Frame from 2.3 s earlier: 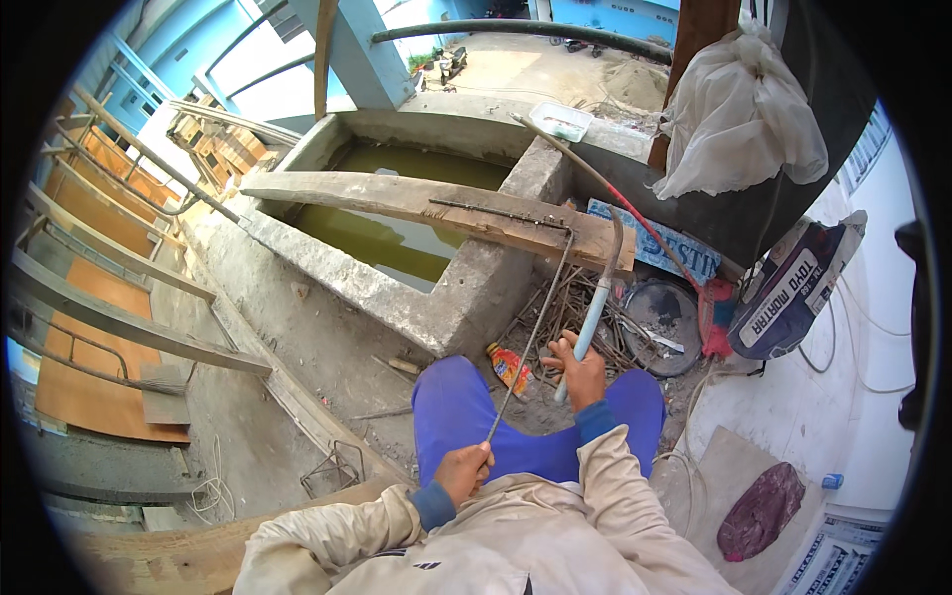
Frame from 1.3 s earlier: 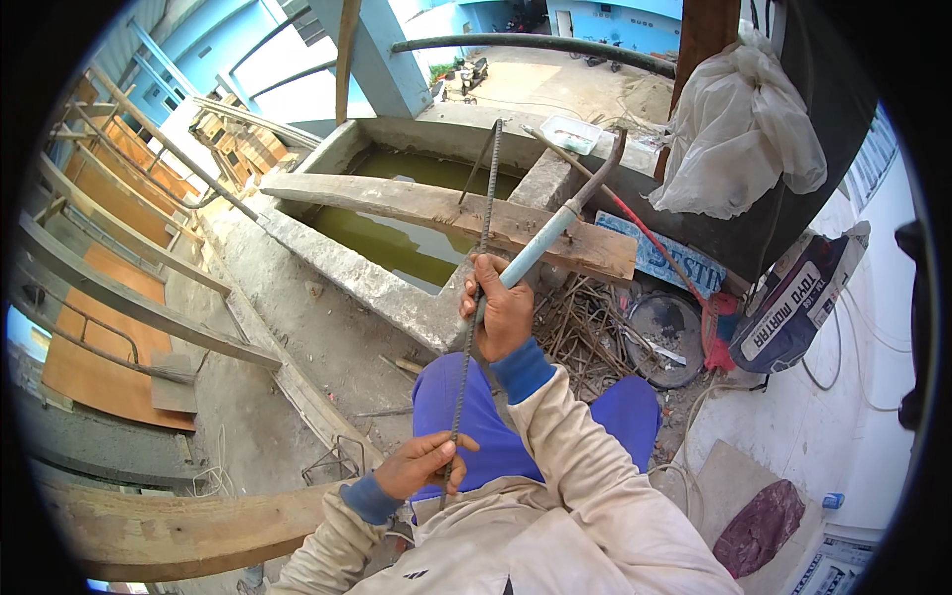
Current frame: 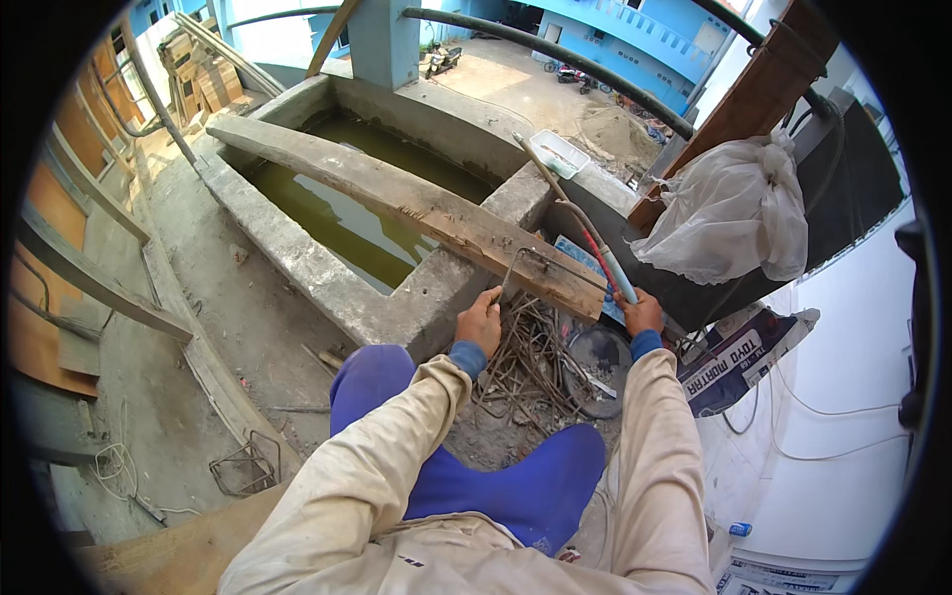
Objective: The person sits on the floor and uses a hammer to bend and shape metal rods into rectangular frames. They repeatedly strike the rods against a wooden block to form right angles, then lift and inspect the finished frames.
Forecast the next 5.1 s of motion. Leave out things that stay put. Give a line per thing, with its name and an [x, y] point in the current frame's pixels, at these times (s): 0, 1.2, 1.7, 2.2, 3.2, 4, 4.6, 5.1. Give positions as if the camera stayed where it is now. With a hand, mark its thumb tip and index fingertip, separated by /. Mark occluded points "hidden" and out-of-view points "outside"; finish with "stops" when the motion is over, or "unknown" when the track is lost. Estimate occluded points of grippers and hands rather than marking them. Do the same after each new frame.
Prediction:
rebar bending tool with light blue handle: [607, 260] [626, 289] [622, 284] [617, 283] [603, 334] [553, 353] [549, 354] [527, 380]
left hand: [496, 306]/[498, 288] [474, 291]/[477, 278] [475, 293]/[479, 280] [474, 293]/[477, 281] [475, 291]/[479, 278] [480, 291]/[484, 281] [477, 290]/[480, 283] [449, 341]/[448, 321]
right hand: [614, 293]/[624, 292] [647, 306]/[655, 307] [641, 290]/[648, 292] [636, 291]/[642, 293] [613, 353]/[627, 372] [541, 369]/[538, 397] [534, 370]/[526, 393] [488, 402]/[487, 387]

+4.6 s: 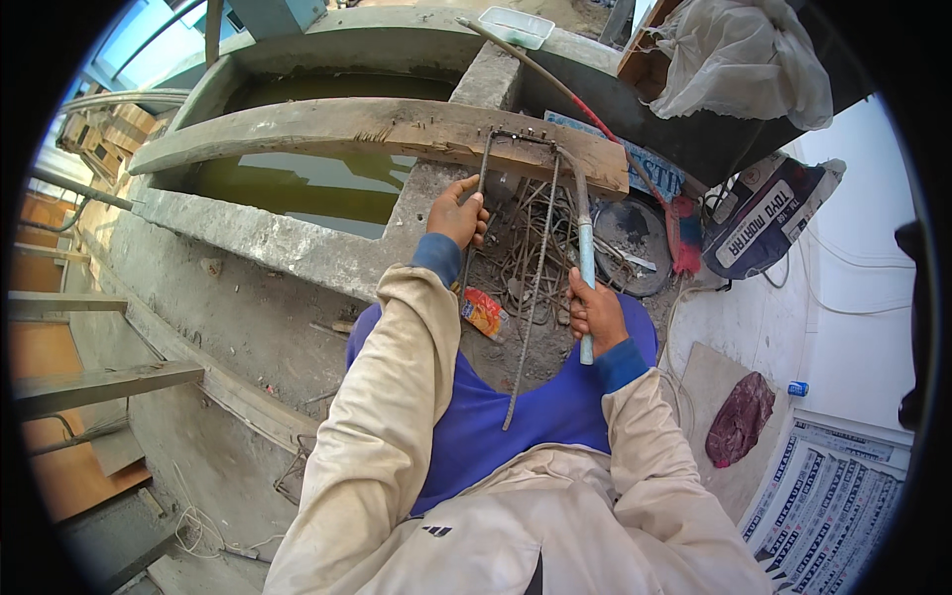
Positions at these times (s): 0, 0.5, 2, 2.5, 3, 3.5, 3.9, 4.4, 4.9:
bent steel rebar rod: [524, 137] [529, 139] [535, 141] [537, 141] [515, 117] [410, 77] [417, 101] [403, 121] [401, 125]
rebar bending tool with light blue handle: [586, 245] [573, 285] [673, 242] [685, 232] [628, 264] [630, 206] [621, 208] [570, 112] [634, 133]
left hand: [479, 196]/[478, 186] [468, 268]/[459, 243] [476, 189]/[429, 178] [442, 156]/[433, 148] [476, 137]/[486, 151] [384, 128]/[394, 119] [377, 147]/[386, 139] [372, 148]/[369, 145] [377, 151]/[377, 136]
right hand: [574, 269]/[573, 297] [539, 326]/[529, 304] [594, 265]/[562, 283] [605, 225]/[575, 259] [572, 311]/[570, 293] [623, 226]/[624, 204] [621, 221]/[620, 207] [586, 139]/[588, 132] [626, 160]/[634, 156]

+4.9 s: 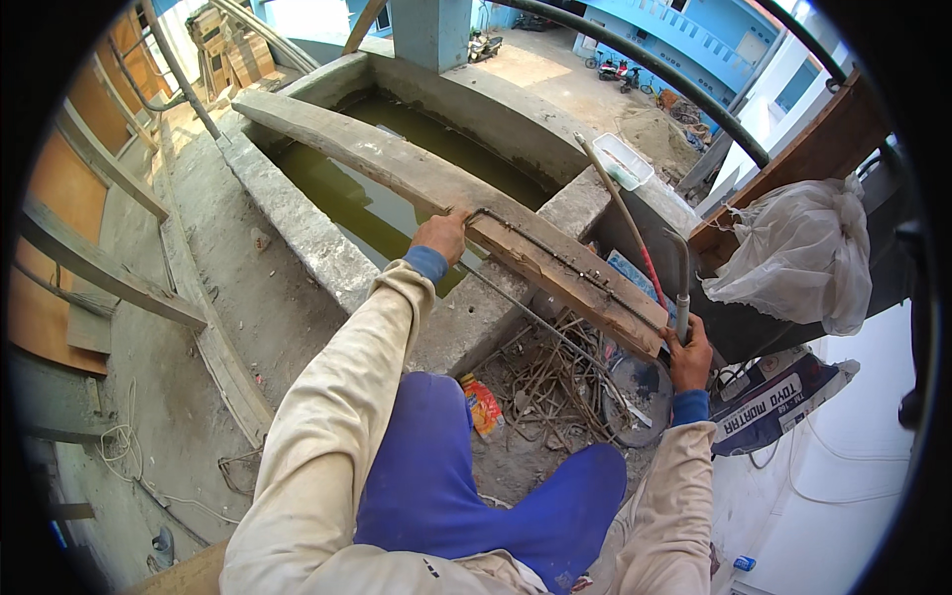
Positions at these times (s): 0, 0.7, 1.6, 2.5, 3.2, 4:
bent steel rebar rod: [491, 216] [542, 150] [518, 195] [656, 159] [714, 319] [605, 308]
rebar bending tool with light blue handle: [683, 303] [674, 316] [567, 457] [629, 439] [706, 373] [595, 345]
left hand: [459, 227]/[464, 213] [482, 157]/[498, 155] [469, 405]/[542, 343] [527, 310]/[549, 305] [624, 228]/[626, 215] [531, 303]/[537, 303]
right hand: [666, 326]/[674, 324] [660, 319]/[662, 316] [532, 465]/[533, 485] [612, 431]/[603, 405] [696, 350]/[676, 348] [592, 323]/[577, 326]

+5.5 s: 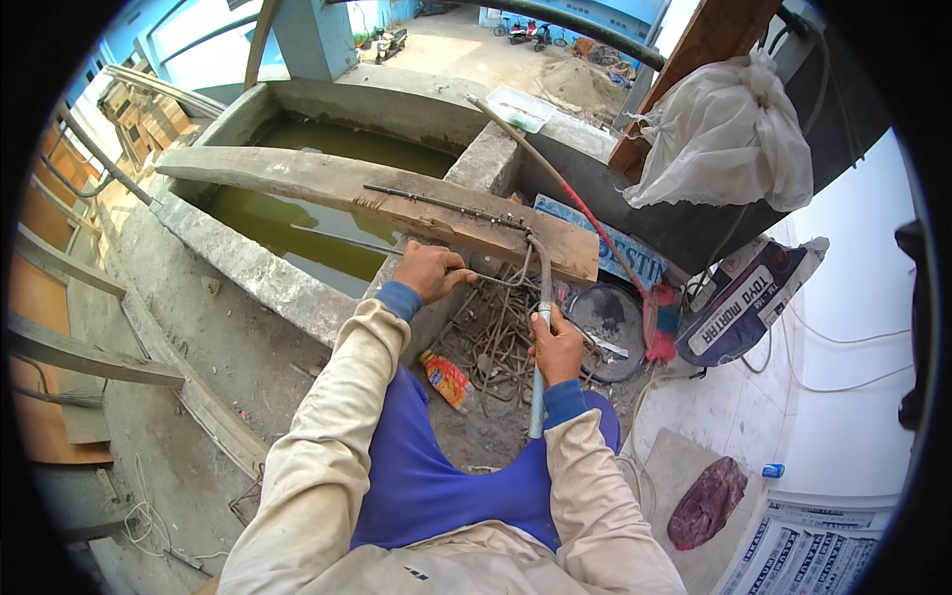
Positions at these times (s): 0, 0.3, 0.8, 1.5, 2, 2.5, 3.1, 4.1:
bent steel rebar rod: [527, 259] [528, 259] [524, 259] [506, 191] [522, 90] [438, 178] [402, 195] [432, 207]
rebar bending tool with light blue handle: [543, 324] [540, 329] [525, 331] [584, 307] [564, 270] [571, 210] [513, 205] [608, 230]
left hand: [473, 276]/[457, 274] [472, 275]/[458, 273] [466, 266]/[454, 265] [473, 180]/[466, 178] [496, 95]/[511, 102] [405, 212]/[405, 204] [370, 217]/[374, 205] [399, 255]/[372, 193]
right hand: [537, 316]/[546, 303] [536, 337]/[526, 331] [512, 350]/[506, 366] [553, 336]/[548, 346] [531, 301]/[537, 289] [581, 239]/[591, 240] [526, 223]/[537, 216] [627, 235]/[631, 228]

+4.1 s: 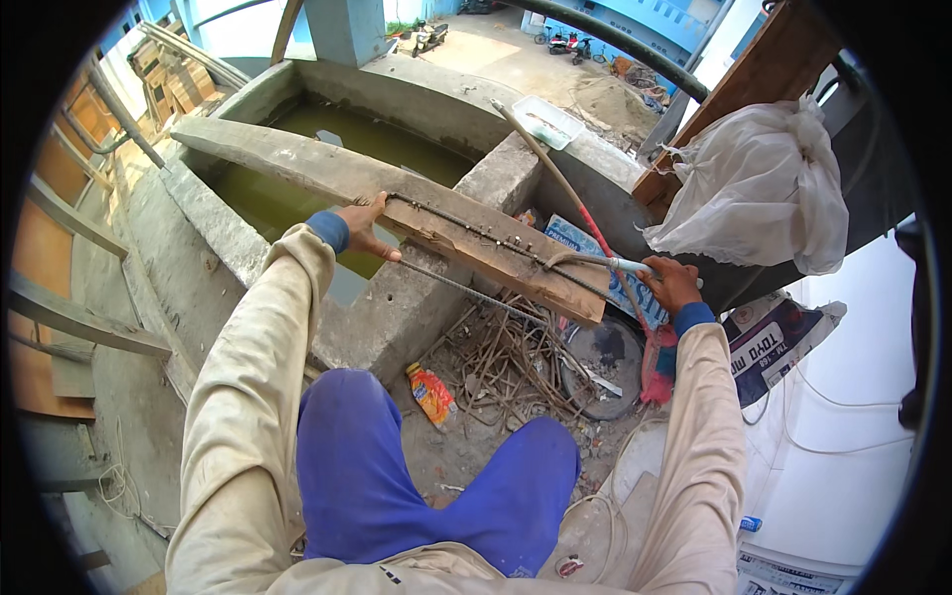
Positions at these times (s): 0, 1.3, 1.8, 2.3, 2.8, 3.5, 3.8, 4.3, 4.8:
rebar bending tool with light blue handle: [622, 265] [609, 332] [600, 346] [519, 366] [545, 362] [556, 359] [540, 363] [532, 363] [522, 364]
left hand: [396, 263]/[378, 192] [402, 263]/[384, 190] [402, 260]/[382, 190] [403, 264]/[383, 191] [395, 268]/[386, 200] [395, 255]/[390, 224] [382, 208]/[383, 193] stops
right hand: [640, 274]/[646, 266] [625, 368]/[637, 387] [616, 391]/[610, 406] [497, 406]/[483, 421] [534, 408]/[525, 427] [554, 411]/[542, 425] [525, 408]/[517, 421] [511, 400]/[507, 417] [492, 397]/[492, 412]

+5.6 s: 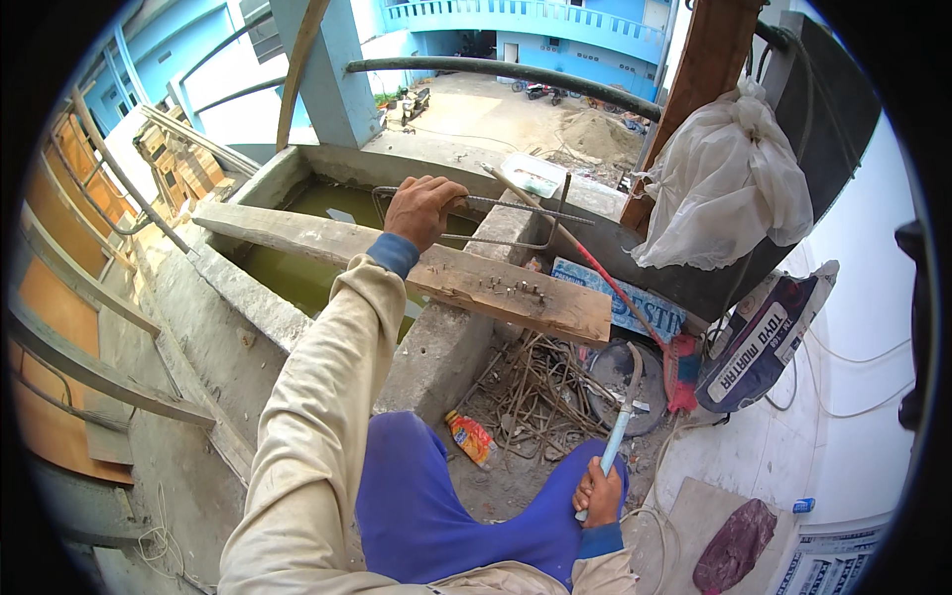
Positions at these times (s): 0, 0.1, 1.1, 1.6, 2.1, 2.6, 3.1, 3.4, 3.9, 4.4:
bent steel rebar rod: [476, 201] [487, 217] [479, 278] [487, 278] stops
rebar bending tool with light blue handle: [619, 425] [619, 429] [612, 415] [570, 362] [560, 315] [630, 310] [617, 287] [622, 303] [626, 338] [623, 355]
left hand: [458, 202]/[464, 196] [460, 214]/[468, 210] [475, 273]/[472, 271] [480, 281]/[473, 265] [498, 297]/[474, 261] [494, 311]/[475, 266] stops
right hand: [596, 457]/[592, 466] [597, 457]/[592, 467] [594, 444]/[588, 459] [561, 401]/[557, 405] [560, 352]/[558, 348] [645, 323]/[660, 326] [630, 290]/[644, 285] [634, 308]/[655, 309] [629, 347]/[652, 361] [640, 398]/[654, 410]

